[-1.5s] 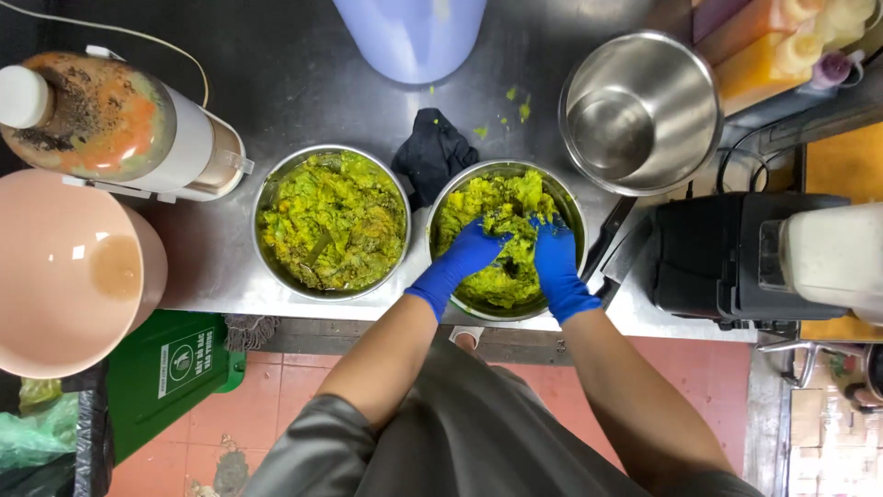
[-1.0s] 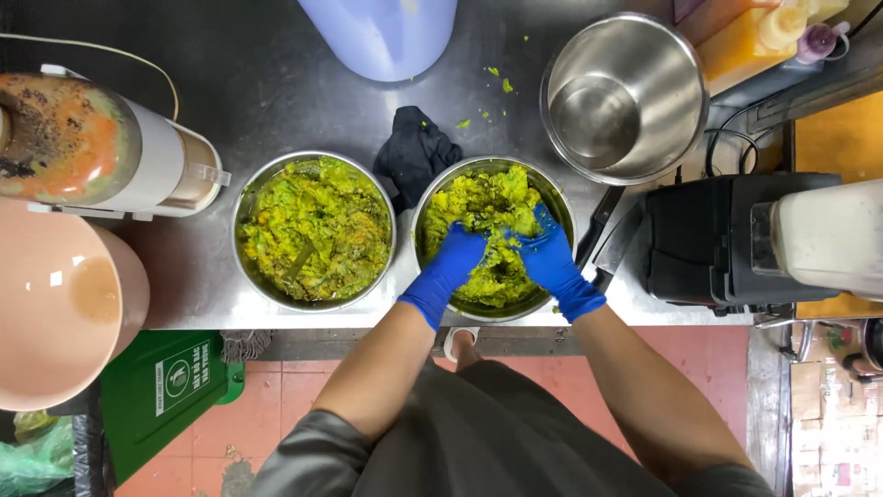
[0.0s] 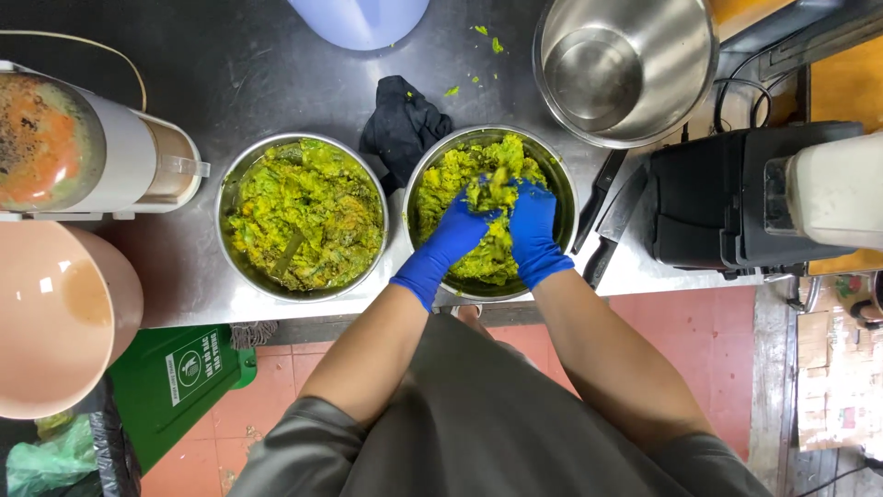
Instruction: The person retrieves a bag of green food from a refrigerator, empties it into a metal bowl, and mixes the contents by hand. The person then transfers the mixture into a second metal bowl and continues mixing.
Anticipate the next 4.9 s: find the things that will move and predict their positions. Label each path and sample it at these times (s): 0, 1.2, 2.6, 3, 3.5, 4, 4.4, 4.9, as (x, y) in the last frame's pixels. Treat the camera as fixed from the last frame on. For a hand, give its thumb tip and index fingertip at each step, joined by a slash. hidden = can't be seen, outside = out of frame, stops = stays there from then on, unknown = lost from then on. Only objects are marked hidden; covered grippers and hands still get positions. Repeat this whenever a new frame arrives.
left hand: (496, 211)/(487, 186) (446, 240)/(439, 219) (457, 222)/(444, 199) (459, 217)/(446, 190) (468, 190)/(468, 183) (465, 200)/(468, 196) (485, 217)/(480, 194) (468, 240)/(469, 190)
right hand: (522, 190)/(516, 187) (485, 268)/(475, 249) (495, 227)/(496, 187) (492, 231)/(487, 199) (498, 198)/(507, 175) (490, 191)/(489, 184) (522, 174)/(507, 165) (501, 212)/(495, 198)

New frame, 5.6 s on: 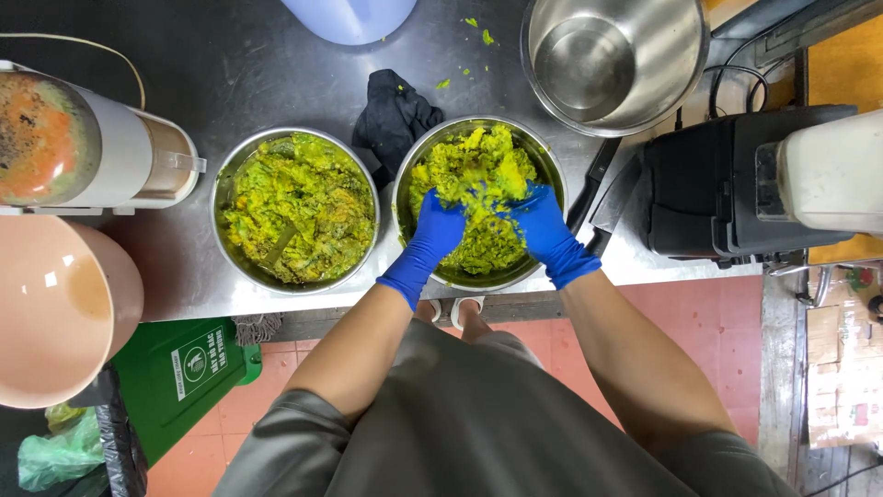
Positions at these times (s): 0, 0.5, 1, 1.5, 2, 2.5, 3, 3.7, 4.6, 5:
green mashed food mixture: (477, 197) (479, 189) (476, 189) (486, 186) (478, 176) (477, 184) (468, 186) (462, 190) (467, 197) (465, 197)
left hand: (460, 211)/(458, 193) (466, 211)/(470, 203) (469, 197)/(457, 171) (453, 212)/(448, 190) (454, 236)/(453, 207) (457, 228)/(445, 188) (444, 192)/(440, 173) (450, 184)/(443, 181) (452, 206)/(437, 187) (449, 201)/(436, 190)
right hand: (495, 211)/(495, 187) (508, 189)/(503, 174) (496, 186)/(496, 173) (533, 199)/(529, 172) (495, 220)/(488, 193) (504, 215)/(505, 204) (499, 203)/(484, 185) (474, 204)/(471, 182) (492, 213)/(483, 195) (484, 211)/(482, 192)

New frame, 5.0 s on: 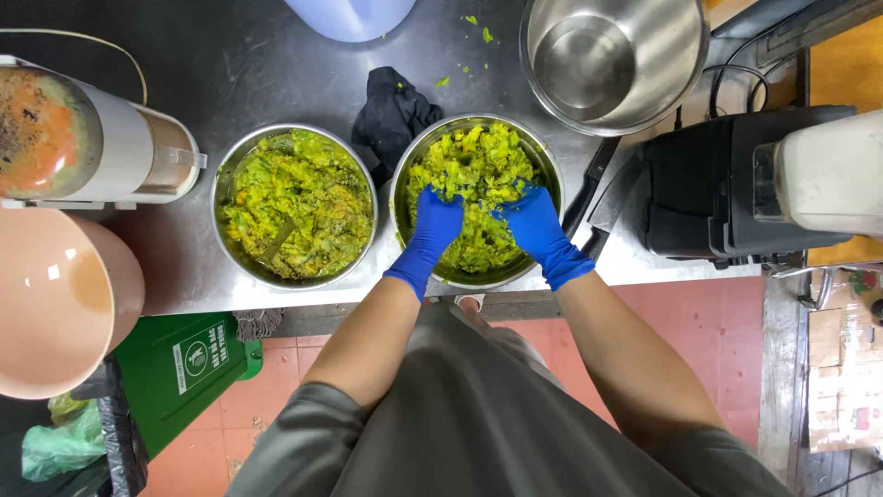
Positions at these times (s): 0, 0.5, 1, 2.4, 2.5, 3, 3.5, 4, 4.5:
left hand: (460, 200)/(447, 188) (465, 209)/(457, 188) (465, 204)/(452, 187) (451, 209)/(460, 190) (463, 225)/(461, 201) (481, 230)/(493, 212) (500, 213)/(506, 209) (479, 228)/(478, 224) (465, 233)/(483, 197)
right hand: (495, 211)/(494, 192) (511, 195)/(504, 187) (502, 207)/(502, 187) (495, 195)/(489, 179) (494, 203)/(488, 175) (564, 176)/(495, 169) (522, 210)/(515, 190) (520, 204)/(510, 184) (507, 196)/(504, 187)

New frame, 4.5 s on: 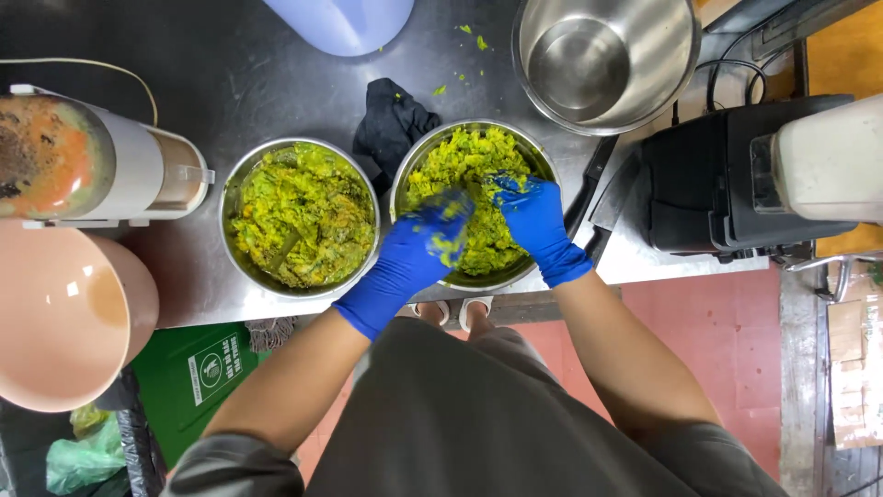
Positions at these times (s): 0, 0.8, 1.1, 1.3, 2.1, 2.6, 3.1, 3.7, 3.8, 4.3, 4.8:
green mashed food mixture: (472, 199) (465, 182) (463, 189) (459, 183) (463, 198) (474, 200) (464, 190) (452, 200) stops
left hand: (463, 239)/(476, 201) (468, 201)/(482, 171) (477, 194)/(479, 171) (475, 191)/(479, 163) (468, 213)/(482, 198) (454, 162)/(473, 152) (423, 178)/(466, 171) (451, 248)/(453, 214) (444, 244)/(449, 215) (456, 247)/(462, 229) (445, 260)/(458, 245)
right hand: (501, 199)/(496, 190) (488, 197)/(478, 188) (486, 210)/(482, 192) (500, 208)/(493, 171) (482, 251)/(463, 227) (504, 235)/(492, 204) (463, 217)/(447, 203) (525, 199)/(509, 181) (534, 198)/(513, 181) (496, 214)/(497, 194) (455, 199)/(448, 191)

